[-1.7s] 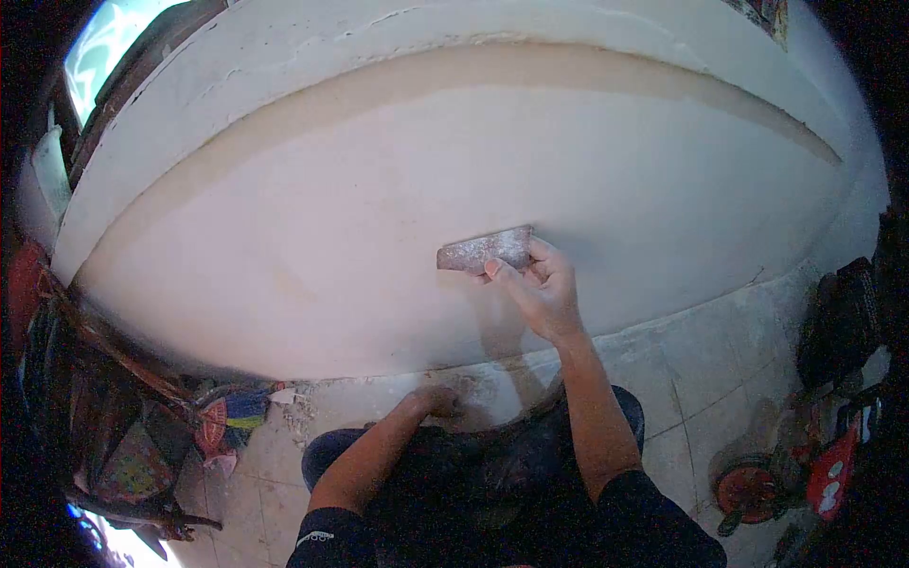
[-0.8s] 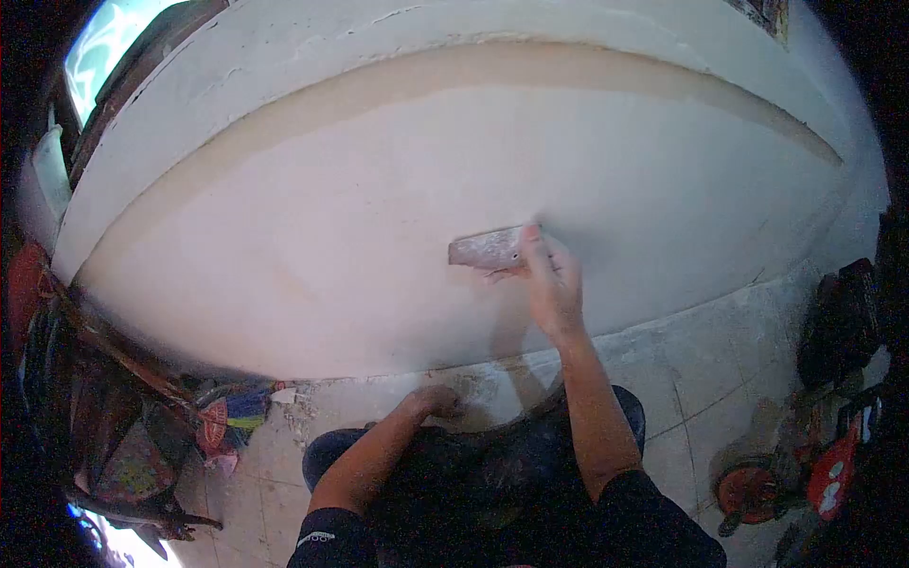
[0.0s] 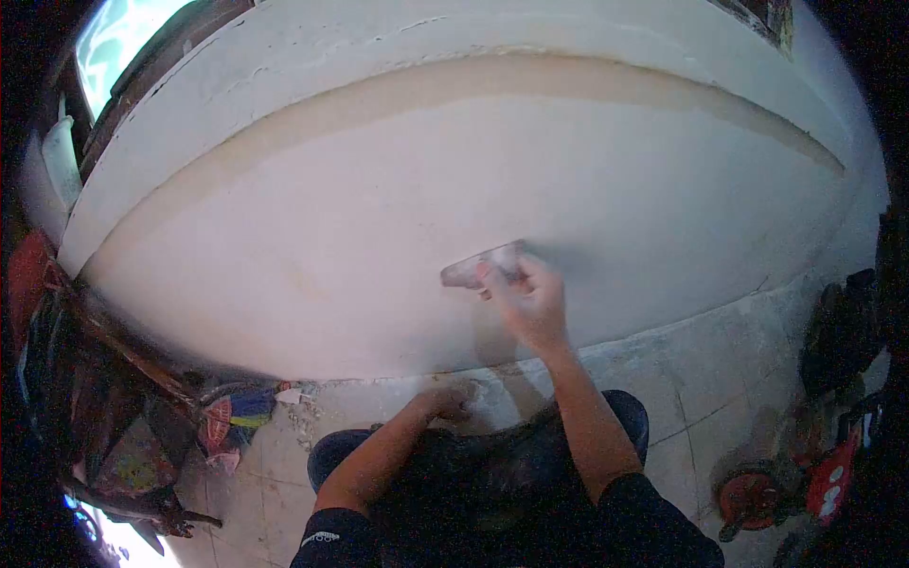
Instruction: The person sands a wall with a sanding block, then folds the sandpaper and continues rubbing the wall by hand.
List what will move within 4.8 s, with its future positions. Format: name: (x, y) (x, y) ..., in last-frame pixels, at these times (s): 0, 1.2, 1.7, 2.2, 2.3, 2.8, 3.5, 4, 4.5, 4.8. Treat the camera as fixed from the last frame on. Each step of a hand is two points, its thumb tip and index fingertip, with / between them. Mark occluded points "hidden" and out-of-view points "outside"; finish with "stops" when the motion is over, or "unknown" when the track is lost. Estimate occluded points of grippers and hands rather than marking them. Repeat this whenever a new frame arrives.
dusty reddish-brown sandpaper: (481, 266) (584, 222) (569, 230) (540, 232) (552, 230) (575, 224) (509, 250) (495, 260) (501, 258) (602, 222)
left hand: (476, 412)/(479, 395) (466, 413)/(464, 402) (461, 418)/(459, 410) (466, 415)/(465, 406) (465, 414)/(464, 406) (455, 416)/(453, 413) (463, 416)/(468, 404) (469, 414)/(474, 401) (462, 419)/(466, 405) (476, 416)/(483, 399)
right hand: (485, 270)/(488, 273) (597, 218)/(589, 223) (574, 224)/(572, 225) (545, 230)/(541, 231) (562, 225)/(555, 227) (581, 217)/(572, 224) (523, 245)/(519, 251) (506, 257)/(507, 261) (519, 253)/(517, 252) (618, 218)/(607, 211)

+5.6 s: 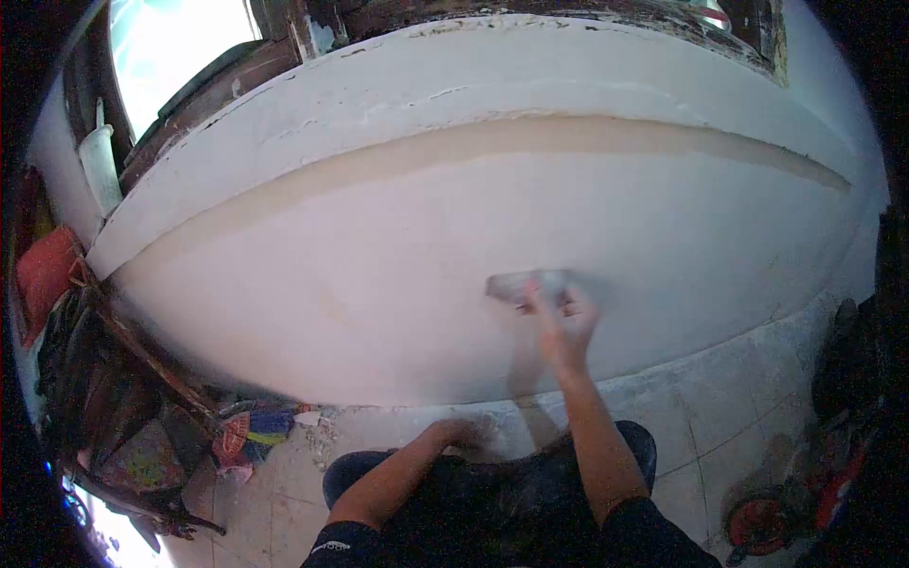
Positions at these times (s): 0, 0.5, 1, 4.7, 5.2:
dusty reddish-brown sandpaper: (530, 287) (512, 295) (519, 287) (528, 292) (541, 281)
right hand: (530, 284)/(526, 286) (518, 291)/(518, 289) (527, 282)/(527, 281) (525, 298)/(520, 297) (543, 280)/(544, 282)

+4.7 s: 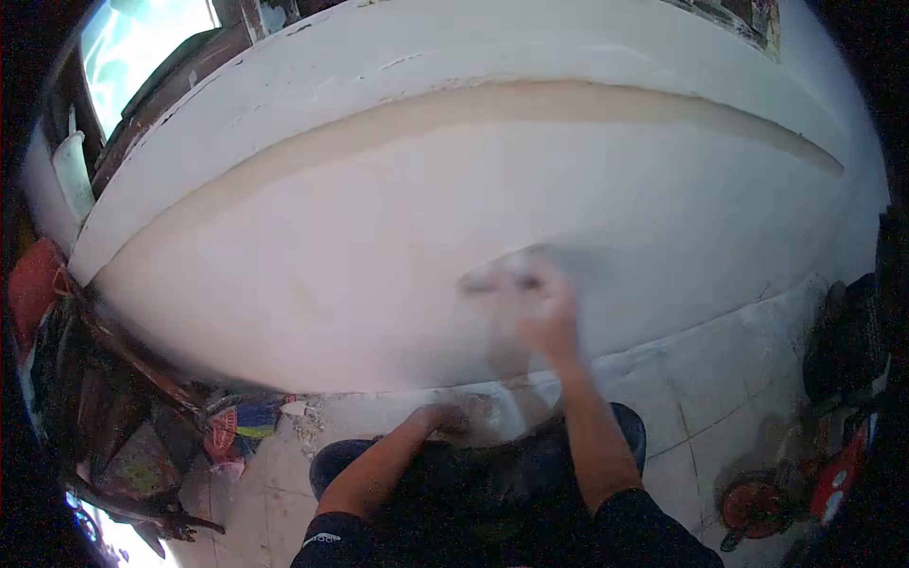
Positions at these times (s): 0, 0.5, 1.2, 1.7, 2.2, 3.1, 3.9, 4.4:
dusty reddish-brown sandpaper: (504, 271) (518, 260) (457, 303) (479, 284) (501, 270) (474, 263) (599, 218) (584, 229)
right hand: (500, 279)/(496, 277) (521, 258)/(522, 260) (456, 304)/(463, 307) (481, 283)/(486, 285) (503, 272)/(508, 271) (485, 254)/(483, 259) (619, 217)/(603, 192) (601, 227)/(588, 217)

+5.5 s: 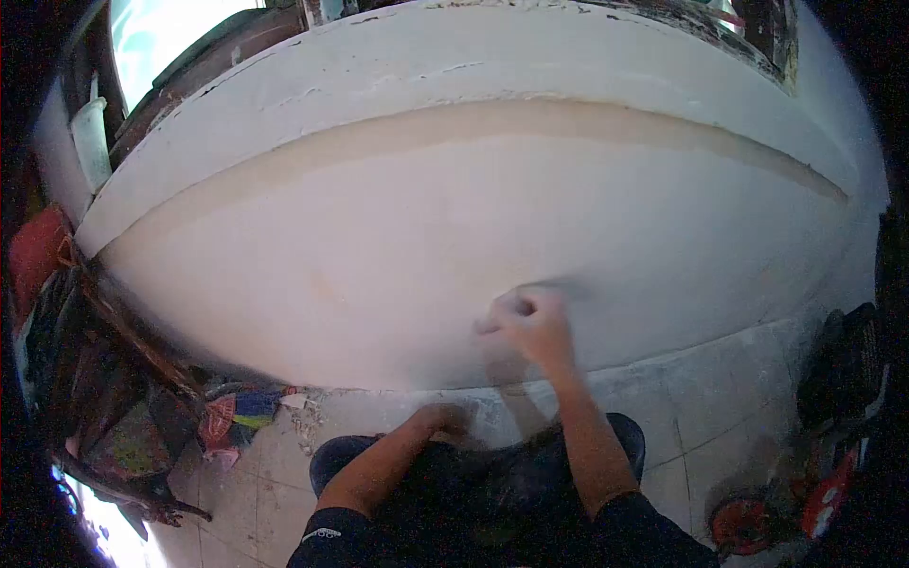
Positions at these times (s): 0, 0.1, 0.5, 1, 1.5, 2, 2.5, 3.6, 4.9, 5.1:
dusty reddish-brown sandpaper: (501, 312) (485, 325) (510, 308) (504, 315) (495, 321) (488, 322) (482, 322) (488, 307) (519, 290) (486, 306)
right hand: (502, 302)/(514, 313) (482, 321)/(495, 330) (505, 299)/(522, 316) (507, 308)/(519, 323) (505, 305)/(518, 319) (493, 315)/(501, 320) (485, 315)/(491, 321) (486, 298)/(494, 306) (517, 284)/(520, 288) (487, 300)/(494, 307)

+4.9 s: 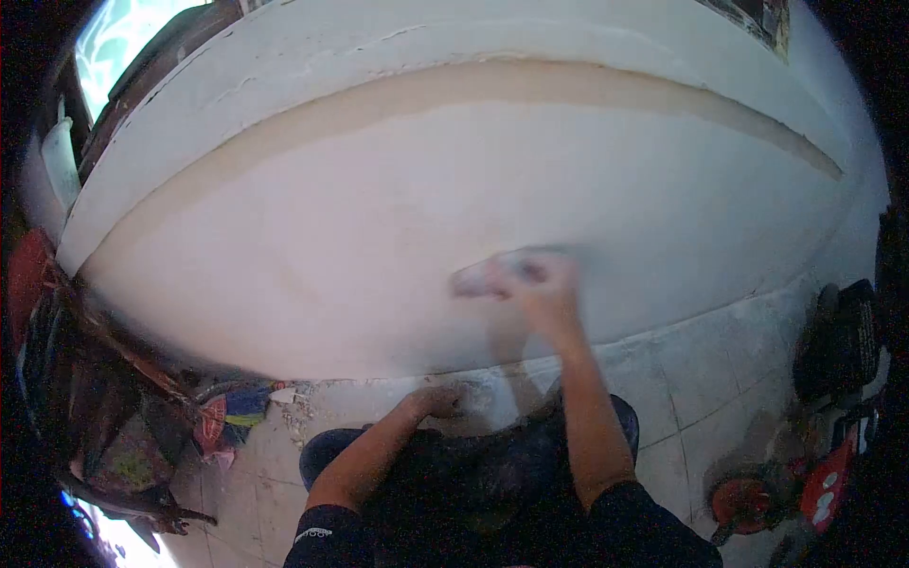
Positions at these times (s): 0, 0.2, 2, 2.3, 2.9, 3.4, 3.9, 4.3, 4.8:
dusty reddish-brown sandpaper: (496, 273) (462, 291) (445, 297) (519, 260) (480, 271) (484, 272) (474, 276) (529, 258) (516, 266)
right hand: (492, 267)/(497, 270) (462, 285)/(471, 291) (443, 288)/(455, 299) (516, 243)/(513, 254) (487, 260)/(493, 274) (490, 256)/(493, 270) (479, 260)/(489, 272) (522, 246)/(525, 260) (515, 248)/(519, 264)

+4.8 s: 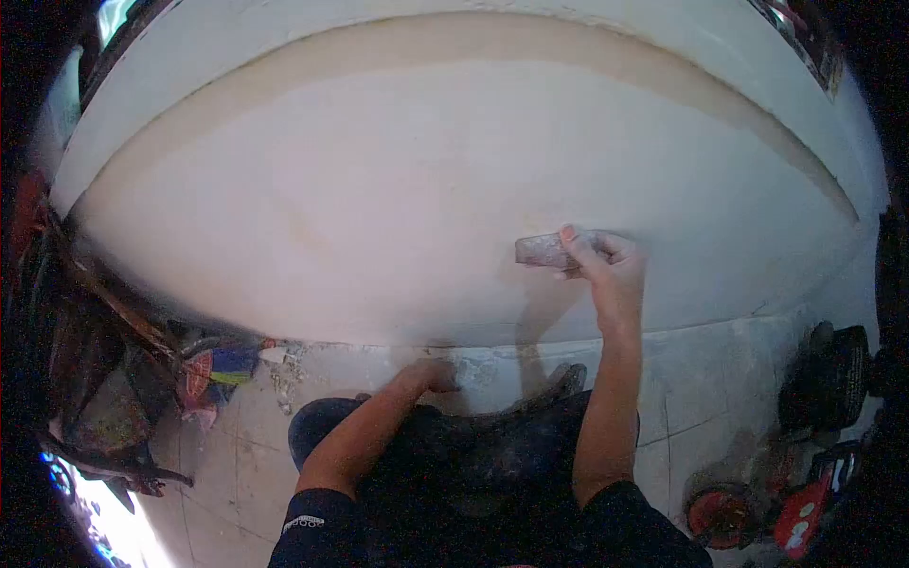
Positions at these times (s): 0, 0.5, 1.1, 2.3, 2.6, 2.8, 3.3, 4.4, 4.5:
dusty reddish-brown sandpaper: (557, 250) (563, 241) (479, 313) (465, 319) (472, 315) (469, 314) (471, 319) (461, 313) (455, 313)
left hand: (459, 390)/(454, 379) (461, 387)/(453, 378) (456, 312)/(478, 329) (455, 324)/(450, 308) (451, 315)/(452, 309) (450, 315)/(452, 308) (447, 313)/(451, 308) (452, 324)/(441, 293) (452, 324)/(441, 293)
right hand: (561, 232)/(558, 249) (568, 223)/(560, 236) (491, 322)/(497, 312) (480, 307)/(489, 302) (476, 322)/(488, 306) (469, 312)/(485, 298) (480, 334)/(483, 306) (498, 337)/(487, 260) (492, 335)/(483, 259)

